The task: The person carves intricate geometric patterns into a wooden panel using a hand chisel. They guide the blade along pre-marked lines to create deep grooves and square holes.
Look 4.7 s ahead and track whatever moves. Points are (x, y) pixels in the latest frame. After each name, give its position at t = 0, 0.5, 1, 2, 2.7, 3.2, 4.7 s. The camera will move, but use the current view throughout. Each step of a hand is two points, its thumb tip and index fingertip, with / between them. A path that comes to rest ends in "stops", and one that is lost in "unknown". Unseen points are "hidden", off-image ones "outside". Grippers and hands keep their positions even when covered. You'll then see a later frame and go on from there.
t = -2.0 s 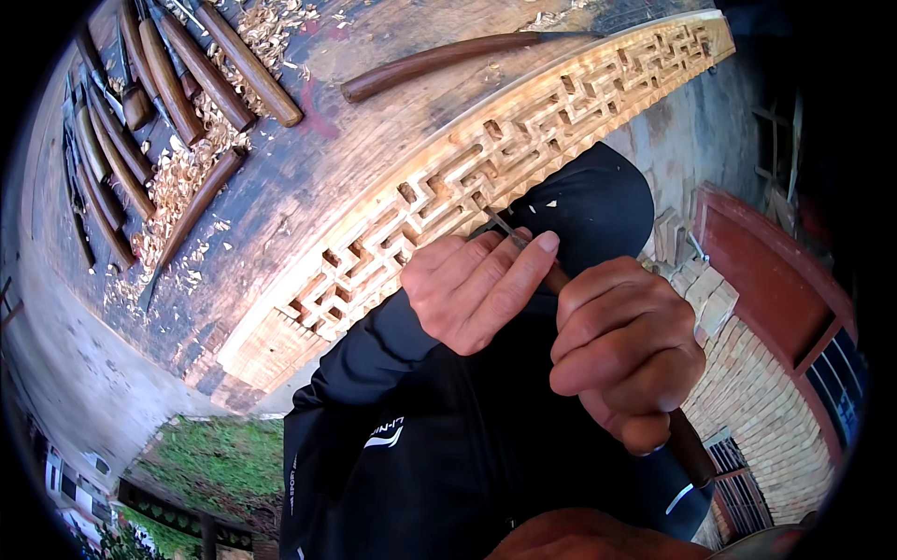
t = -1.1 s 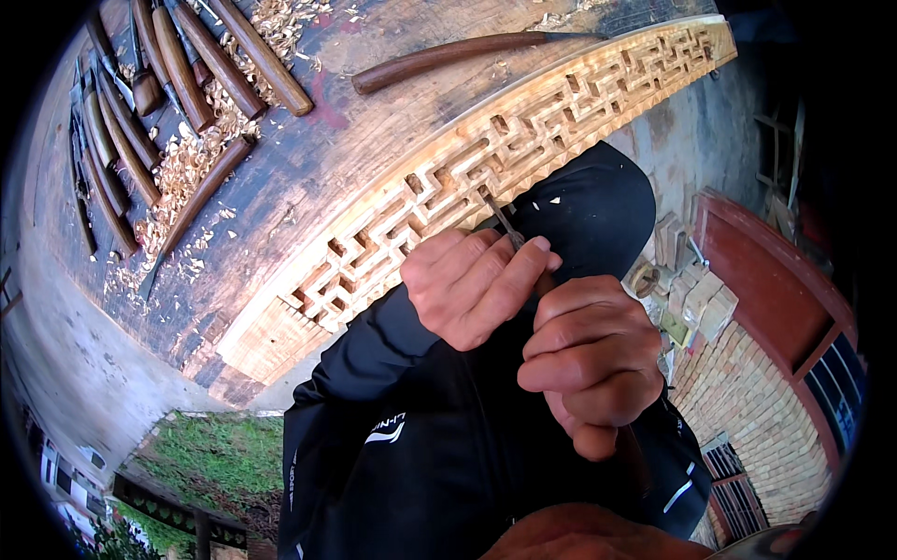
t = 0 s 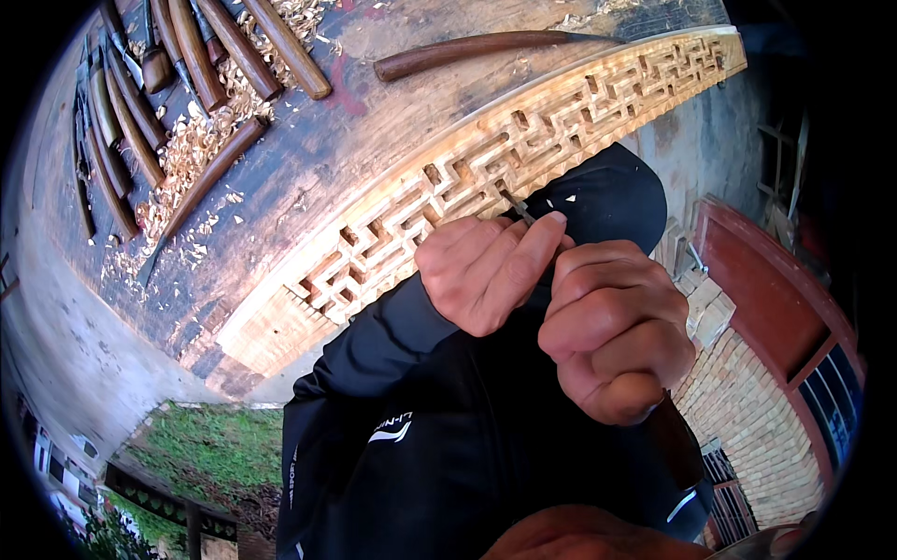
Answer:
narrow chisel with brown wooden handle: (563, 255) (581, 284) (587, 279) (600, 237) (599, 288) (594, 288) (580, 300)
left hand: (548, 237)/(554, 209) (559, 252)/(567, 229) (555, 241)/(563, 224) (536, 215)/(557, 191) (542, 221)/(551, 220) (543, 222)/(548, 223) (535, 230)/(544, 234)
right hand: (595, 422)/(592, 352) (674, 491)/(629, 409) (695, 495)/(638, 398) (771, 338)/(690, 338) (698, 479)/(647, 400) (677, 502)/(636, 404) (630, 512)/(613, 413)

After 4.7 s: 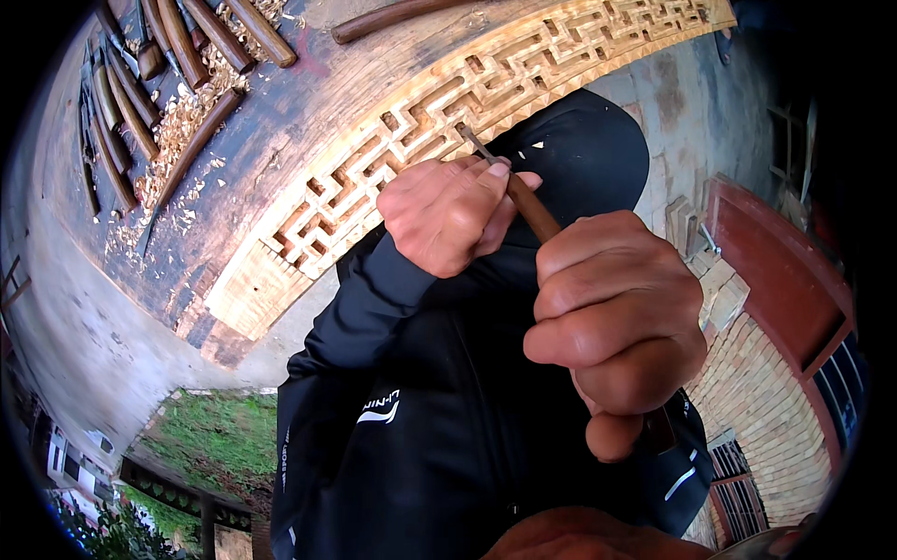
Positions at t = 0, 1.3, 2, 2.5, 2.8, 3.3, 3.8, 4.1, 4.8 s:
narrow chisel with brown wooden handle: (544, 227) (532, 170) (550, 215) (546, 202) (533, 182) (534, 224) (529, 215) (524, 206) (544, 224)
left hand: (505, 174)/(507, 169) (494, 155)/(488, 145) (504, 172)/(512, 164) (503, 171)/(511, 156) (493, 160)/(496, 144) (533, 186)/(510, 174) (534, 180)/(509, 167) (527, 173)/(503, 160) (520, 183)/(523, 166)
right hand: (613, 480)/(591, 357) (628, 387)/(561, 272) (629, 448)/(597, 338) (644, 445)/(597, 328) (642, 428)/(579, 311) (556, 426)/(575, 334) (559, 443)/(572, 337) (567, 449)/(563, 332) (631, 442)/(602, 344)

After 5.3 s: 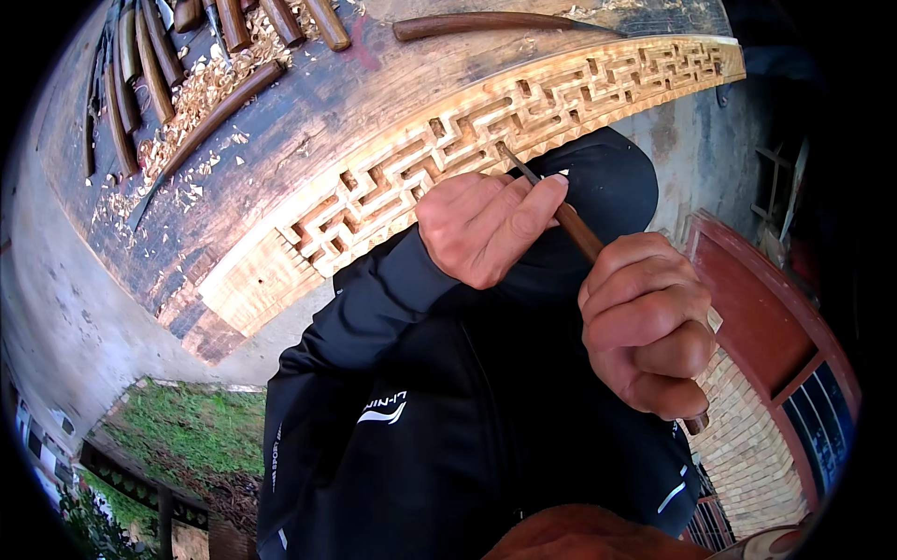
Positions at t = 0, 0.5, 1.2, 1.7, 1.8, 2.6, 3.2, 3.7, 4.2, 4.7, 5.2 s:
narrow chisel with brown wooden handle: (586, 239) (583, 233) (577, 214) (585, 242) (588, 253) (583, 246) (580, 244) (567, 199) (583, 245) (577, 230) (591, 246)
left hand: (541, 198)/(558, 174) (538, 193)/(556, 169) (531, 186)/(548, 157) (554, 199)/(550, 180) (560, 207)/(548, 191) (550, 197)/(547, 186) (556, 193)/(546, 182) (532, 178)/(533, 153) (553, 204)/(554, 184) (543, 190)/(542, 167) (552, 205)/(555, 182)
right hand: (688, 441)/(635, 347) (684, 433)/(629, 338) (696, 402)/(632, 323) (682, 457)/(637, 360) (689, 461)/(634, 378) (682, 474)/(625, 372) (683, 469)/(620, 368) (726, 409)/(628, 319) (687, 456)/(624, 363) (688, 446)/(622, 346) (667, 445)/(631, 357)

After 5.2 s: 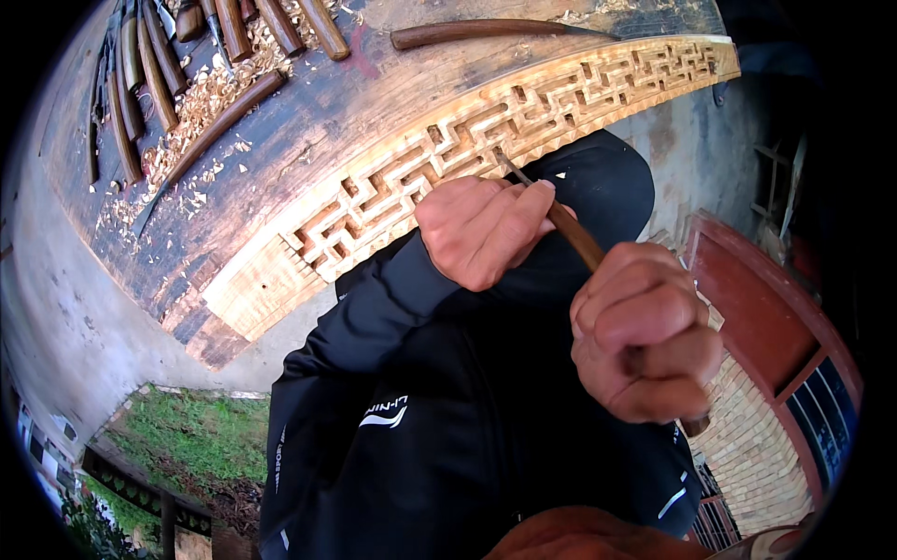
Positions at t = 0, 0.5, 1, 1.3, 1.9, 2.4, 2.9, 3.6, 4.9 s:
narrow chisel with brown wooden handle: (584, 245) (591, 240) (589, 235) (587, 234) (576, 217) (587, 223) (574, 245) (576, 211) (549, 203)
left hand: (547, 207)/(548, 184) (549, 212)/(561, 178) (543, 201)/(559, 170) (546, 201)/(554, 166) (547, 196)/(547, 159) (537, 193)/(556, 162) (520, 199)/(551, 182) (525, 192)/(542, 155) (510, 191)/(527, 152)
right hand: (664, 433)/(626, 350) (724, 411)/(648, 351) (730, 382)/(646, 348) (721, 399)/(638, 347) (723, 367)/(649, 320) (732, 368)/(649, 320) (684, 483)/(637, 369) (758, 441)/(679, 309) (630, 355)/(627, 318)

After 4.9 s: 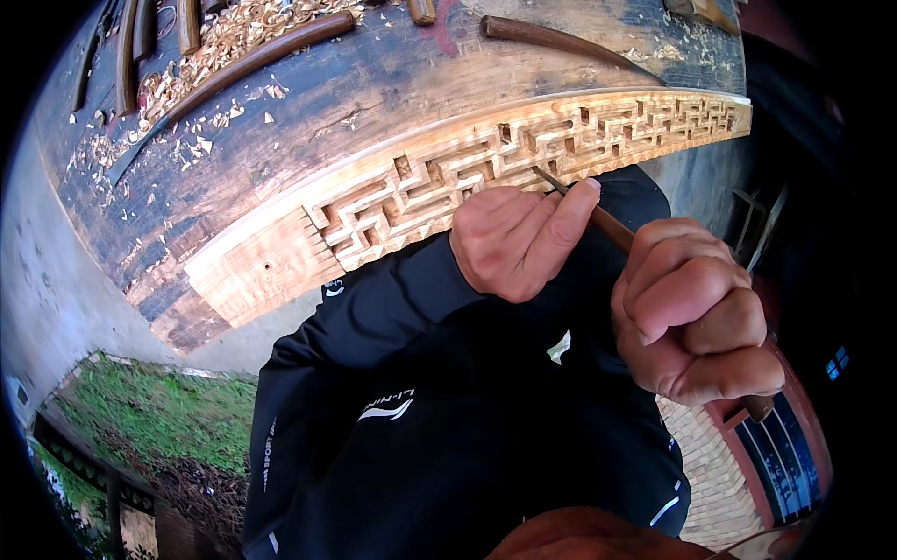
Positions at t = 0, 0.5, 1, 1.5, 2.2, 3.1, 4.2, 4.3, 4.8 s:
narrow chisel with brown wooden handle: (619, 234) (622, 254) (625, 268) (622, 261) (610, 242) (624, 258) (611, 236) (610, 238) (624, 262)
left hand: (551, 207)/(592, 177) (548, 215)/(585, 199) (554, 212)/(603, 206) (550, 217)/(599, 196) (549, 212)/(594, 188) (560, 224)/(597, 197) (543, 211)/(586, 177) (552, 217)/(580, 180) (562, 231)/(597, 201)
right hand: (711, 380)/(680, 347) (735, 446)/(691, 361) (720, 472)/(679, 376) (721, 467)/(678, 368) (725, 442)/(668, 349) (729, 473)/(686, 387) (736, 436)/(674, 344) (731, 433)/(676, 344) (736, 458)/(682, 382)

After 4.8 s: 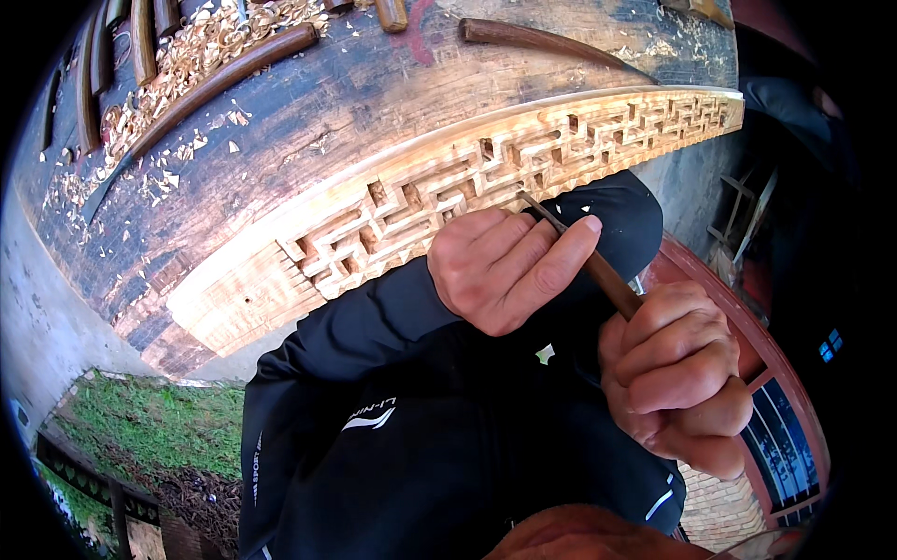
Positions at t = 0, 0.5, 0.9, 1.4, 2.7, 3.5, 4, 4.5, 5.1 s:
narrow chisel with brown wooden handle: (615, 287) (615, 279) (607, 261) (643, 289) (622, 280) (611, 247) (632, 274) (628, 267) (605, 285)
left hand: (550, 245)/(588, 217) (547, 230)/(584, 207) (538, 231)/(572, 192) (559, 236)/(610, 224) (546, 228)/(592, 219) (545, 218)/(586, 201) (559, 229)/(604, 217) (558, 223)/(601, 211) (542, 239)/(571, 230)
right hand: (718, 488)/(670, 412) (725, 476)/(675, 401) (719, 449)/(670, 371) (758, 471)/(707, 398) (735, 483)/(674, 395) (729, 406)/(689, 352) (720, 429)/(700, 390) (721, 435)/(695, 379) (738, 464)/(686, 384)

